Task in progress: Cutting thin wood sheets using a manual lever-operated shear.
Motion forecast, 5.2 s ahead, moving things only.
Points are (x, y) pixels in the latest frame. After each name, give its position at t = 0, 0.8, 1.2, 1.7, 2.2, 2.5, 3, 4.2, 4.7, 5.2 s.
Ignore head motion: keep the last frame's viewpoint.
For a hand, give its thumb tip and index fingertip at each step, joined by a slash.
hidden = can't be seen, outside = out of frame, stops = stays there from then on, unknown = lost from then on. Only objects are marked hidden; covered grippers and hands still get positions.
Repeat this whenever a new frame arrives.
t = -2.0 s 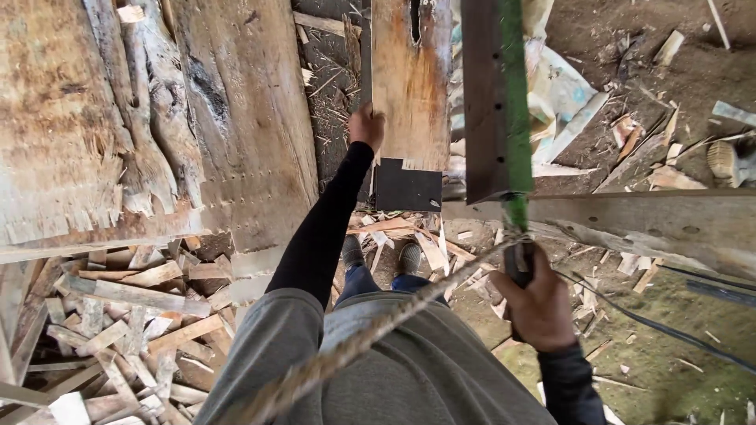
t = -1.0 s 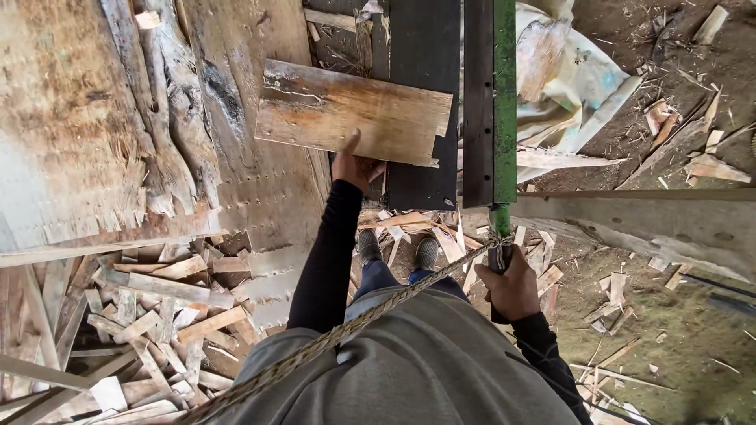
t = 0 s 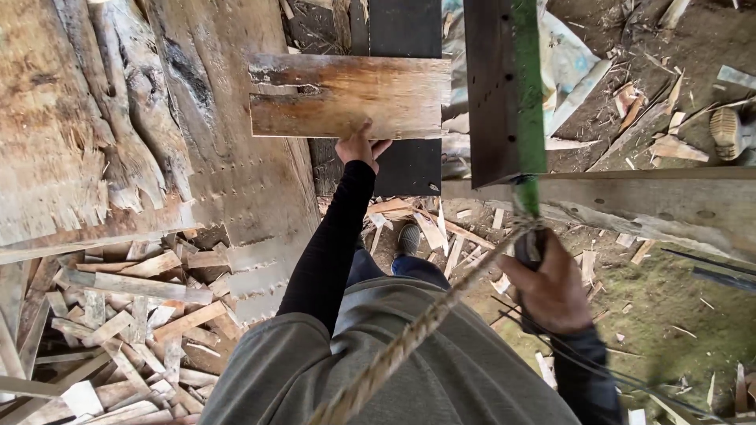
short wood veneer sheet: (350, 97) (339, 97) (301, 109) (338, 118) (330, 107) (331, 97) (328, 93) (312, 251) (156, 256) outside
green shear lever with blade: (514, 112) (461, 109) (481, 106) (481, 106) (478, 102) (462, 106) (446, 112) (455, 107) (491, 98) (521, 90)
left hand: (369, 120)/(367, 122) (350, 117)/(349, 118) (297, 100)/(254, 107) (312, 137)/(293, 143) (323, 132)/(312, 128) (328, 124)/(316, 123) (320, 119)/(304, 120) (299, 279)/(290, 254) (206, 323)/(189, 306) outside
right hand: (499, 259)/(513, 251) (445, 254)/(465, 246) (461, 251)/(479, 246) (466, 245)/(484, 237) (468, 249)/(483, 237) (456, 250)/(473, 235) (438, 247)/(454, 232) (496, 184)/(504, 183) unknown

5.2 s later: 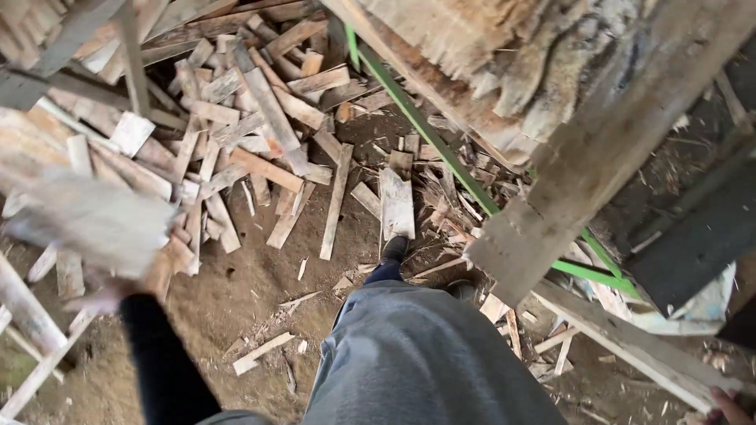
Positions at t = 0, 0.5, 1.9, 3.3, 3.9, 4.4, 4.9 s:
long wood veneer sheet: (638, 100) (608, 106) (727, 127) (635, 175) (651, 175) (639, 175) (640, 169)
green shear lever with blade: (742, 321) outside outside outside (754, 281) (713, 273) outside
left hand: (72, 328)/(89, 282) (468, 231)/(472, 227) (611, 249)/(625, 264) (520, 255)/(505, 240) (558, 253)/(565, 230) (589, 211)/(588, 220) (589, 224)/(600, 208)
right hand: (736, 370)/(740, 373) (633, 343)/(667, 349) (600, 271)/(628, 265) outside/(682, 421) (606, 383)/(616, 383) (578, 366)/(592, 364) (664, 401)/(666, 409)

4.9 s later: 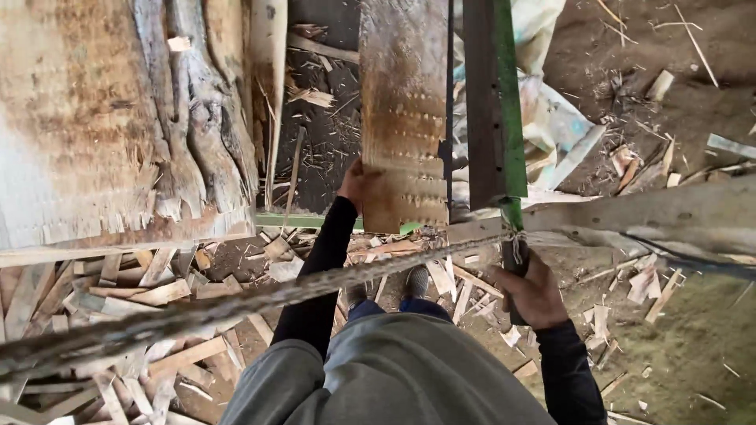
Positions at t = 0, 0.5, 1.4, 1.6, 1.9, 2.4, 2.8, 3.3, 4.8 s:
long wood veneer sheet: (405, 83) (403, 73) (410, 83) (413, 86) (407, 85) (370, 72) (378, 96) (380, 106) (401, 110)
green shear lever with blade: (499, 124) (478, 123) (492, 132) (486, 134) (491, 134) (482, 117) (485, 121) (480, 124) (487, 113)
left hand: (379, 173)/(376, 154) (387, 172)/(369, 150) (388, 141)/(373, 117) (382, 132)/(380, 115) (386, 151)/(377, 131) (346, 188)/(337, 155) (395, 242)/(362, 217) (365, 251)/(371, 238) (378, 209)/(377, 207)
right hand: (490, 268)/(503, 269) (476, 276)/(495, 257) (489, 270)/(509, 245) (480, 269)/(499, 251) (489, 271)/(504, 258) (483, 282)/(520, 249) (480, 284)/(514, 254) (477, 291)/(495, 262) (489, 293)/(508, 252)

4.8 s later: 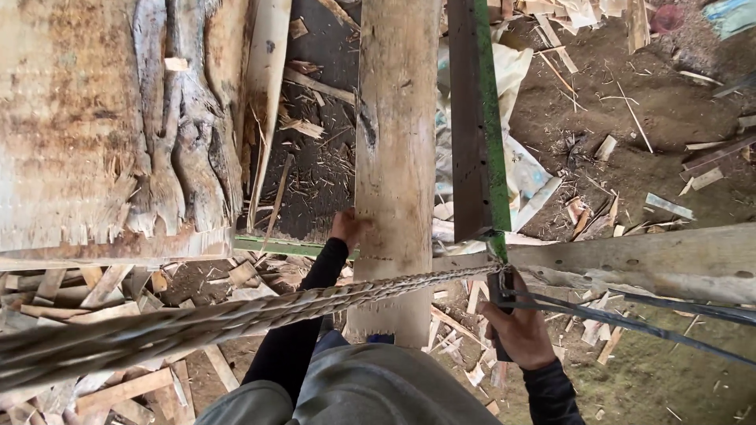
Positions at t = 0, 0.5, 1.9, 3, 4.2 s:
long wood veneer sheet: (397, 130) (404, 136) (396, 130) (290, 129) (202, 134)
green shear lever with blade: (482, 136) (482, 162) (473, 163) (476, 157) (481, 173)
left hand: (371, 224)/(369, 222) (377, 208)/(374, 201) (380, 165)/(372, 163) (263, 177)/(269, 167) (279, 200)/(284, 191)
right hand: (483, 305)/(500, 266) (481, 316)/(494, 281) (470, 301)/(483, 284) (476, 298)/(498, 270) (479, 293)/(490, 271)

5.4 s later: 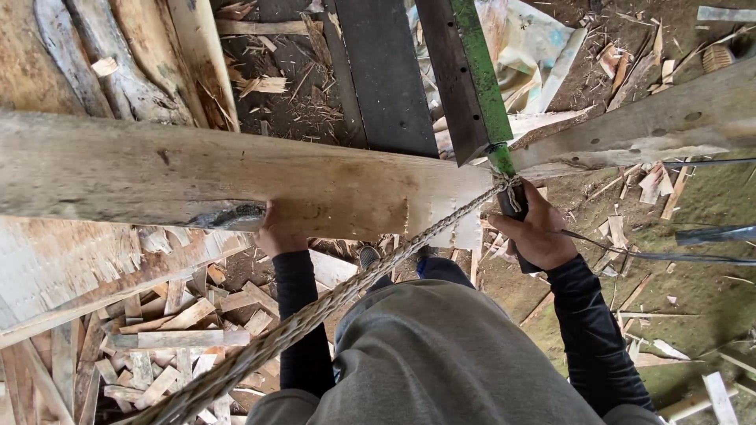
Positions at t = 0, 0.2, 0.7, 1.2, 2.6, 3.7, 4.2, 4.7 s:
long wood veneer sheet: (189, 175) (188, 178) (154, 144) (162, 147) (169, 184) (262, 58) (325, 73) (324, 70)
green shear lever with blade: (470, 92) (470, 92) (458, 80) (457, 71) (457, 63) (457, 63) (457, 63) (445, 40)
left hand: (273, 207)/(271, 196) (257, 199)/(252, 192) (219, 169)/(223, 161) (224, 163)/(220, 165) (235, 196)/(235, 185) (267, 11)/(259, 35) (358, 207)/(349, 190) (342, 210)/(344, 191)
right hand: (490, 217)/(504, 191) (489, 219)/(501, 191) (493, 219)/(505, 184) (494, 215)/(509, 174) (501, 237)/(496, 233) (422, 272)/(438, 201) (424, 211)/(424, 210) (538, 178)/(498, 176)

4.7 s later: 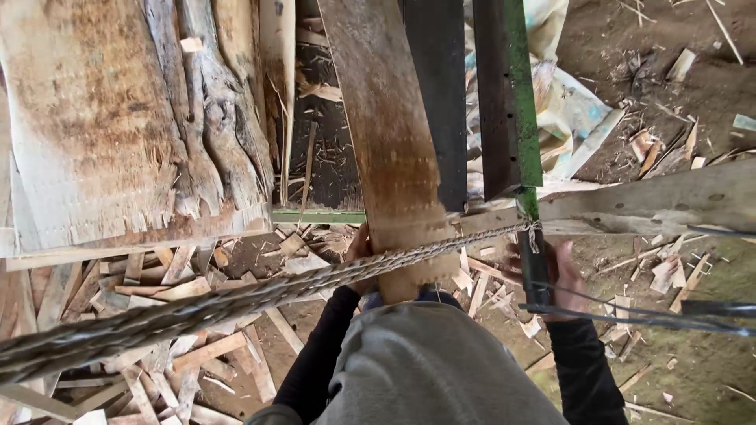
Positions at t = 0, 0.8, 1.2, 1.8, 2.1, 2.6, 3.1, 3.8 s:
long wood veneer sheet: (378, 106) (420, 86) (423, 78) (429, 96) (429, 100) (439, 107) (415, 117) (419, 143)
green shear lever with blade: (510, 112) (503, 102) (493, 105) (492, 141) (498, 140) (497, 147) (500, 154) (512, 156)
left hand: (366, 235)/(371, 218) (401, 216)/(386, 191) (398, 188)/(382, 153) (398, 161)/(390, 141) (405, 176)/(386, 141) (410, 167)/(392, 129) (384, 195)/(388, 185) (396, 228)/(400, 214)
right hand: (564, 245)/(524, 235) (508, 273)/(516, 260) (495, 277)/(514, 250) (490, 285)/(500, 266) (504, 290)/(523, 271) (473, 290)/(486, 282) (517, 271)/(506, 271) (459, 241)/(455, 239)

